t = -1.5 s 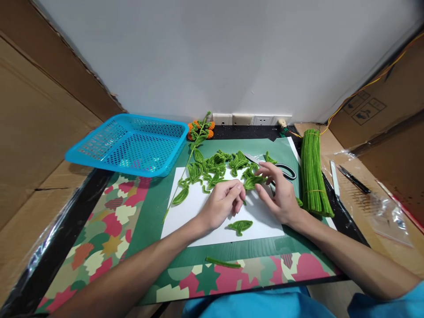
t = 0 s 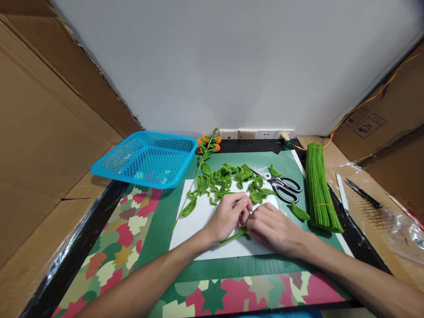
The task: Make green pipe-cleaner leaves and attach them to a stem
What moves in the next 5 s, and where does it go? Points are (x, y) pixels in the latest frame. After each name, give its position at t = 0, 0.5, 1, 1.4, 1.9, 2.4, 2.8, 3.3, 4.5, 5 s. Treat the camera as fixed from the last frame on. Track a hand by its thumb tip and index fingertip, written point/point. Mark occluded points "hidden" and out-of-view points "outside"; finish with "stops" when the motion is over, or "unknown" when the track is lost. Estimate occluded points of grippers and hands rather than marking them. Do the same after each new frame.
short green pipe-cleaner strip: (236, 235) (247, 196) (254, 213) (255, 214) (252, 216) (252, 217) (251, 217) stops
partly formed green pipe-cleaner leaf: (249, 213) (249, 212) (249, 215) (251, 216) (248, 219) (249, 220) (249, 220) (249, 222) stops
left hand: (252, 196)/(250, 211) (252, 199)/(251, 199) (259, 207)/(253, 209) stops
right hand: (250, 227)/(248, 231) (258, 202)/(258, 206) (259, 207)/(258, 211) (259, 208)/(256, 210) (253, 215)/(255, 210) (255, 212)/(254, 208) (255, 211)/(252, 206) (252, 218)/(251, 205) (249, 230)/(251, 205) (251, 223)/(252, 206)

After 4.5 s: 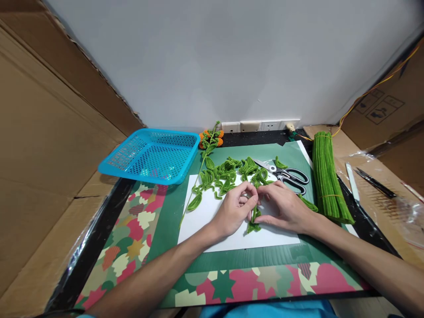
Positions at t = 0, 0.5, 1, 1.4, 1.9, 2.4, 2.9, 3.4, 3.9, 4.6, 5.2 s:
right hand: (255, 223)/(255, 198) (256, 215)/(257, 199) (259, 207)/(260, 204) (260, 206)/(262, 206) (260, 206)/(263, 207) stops

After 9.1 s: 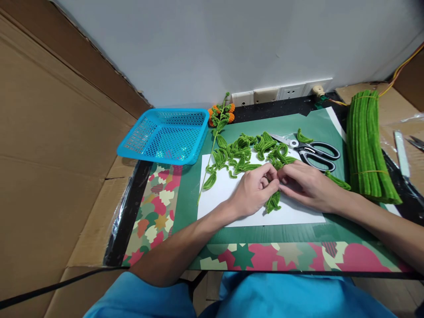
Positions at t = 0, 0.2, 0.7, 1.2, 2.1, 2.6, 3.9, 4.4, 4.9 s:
left hand: (281, 182)/(276, 185) (280, 182)/(276, 185) (280, 182)/(276, 185) (281, 182)/(276, 185) (281, 182)/(275, 185) (281, 179)/(273, 184) (260, 167)/(280, 163) (268, 168)/(281, 164) (259, 164)/(276, 160)
right hand: (279, 184)/(284, 186) (279, 183)/(285, 185) (279, 184)/(285, 186) (279, 184)/(284, 186) (279, 184)/(284, 186) (278, 183)/(282, 186) (277, 205)/(263, 196) (275, 212)/(256, 203) (269, 207)/(251, 193)

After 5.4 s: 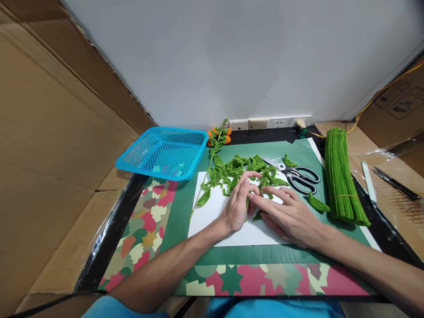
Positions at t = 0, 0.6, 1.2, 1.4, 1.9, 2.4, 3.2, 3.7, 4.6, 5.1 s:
partly formed green pipe-cleaner leaf: (254, 198) (263, 202) (267, 204) (267, 204) (269, 206) (269, 207) (271, 204) stops
left hand: (249, 178)/(261, 179) (261, 183)/(258, 200) (271, 194)/(259, 211) (270, 194)/(258, 210) (271, 196)/(258, 211) (272, 198)/(266, 210) (274, 205)/(267, 216) (275, 209)/(269, 218) stops
right hand: (267, 211)/(251, 196) (270, 199)/(260, 177) (274, 197)/(263, 191) (272, 197)/(267, 193) (273, 197)/(269, 197) (273, 197)/(269, 198) (273, 198)/(268, 199) (273, 200)/(267, 201) (272, 201)/(268, 206) (272, 202)/(268, 207)

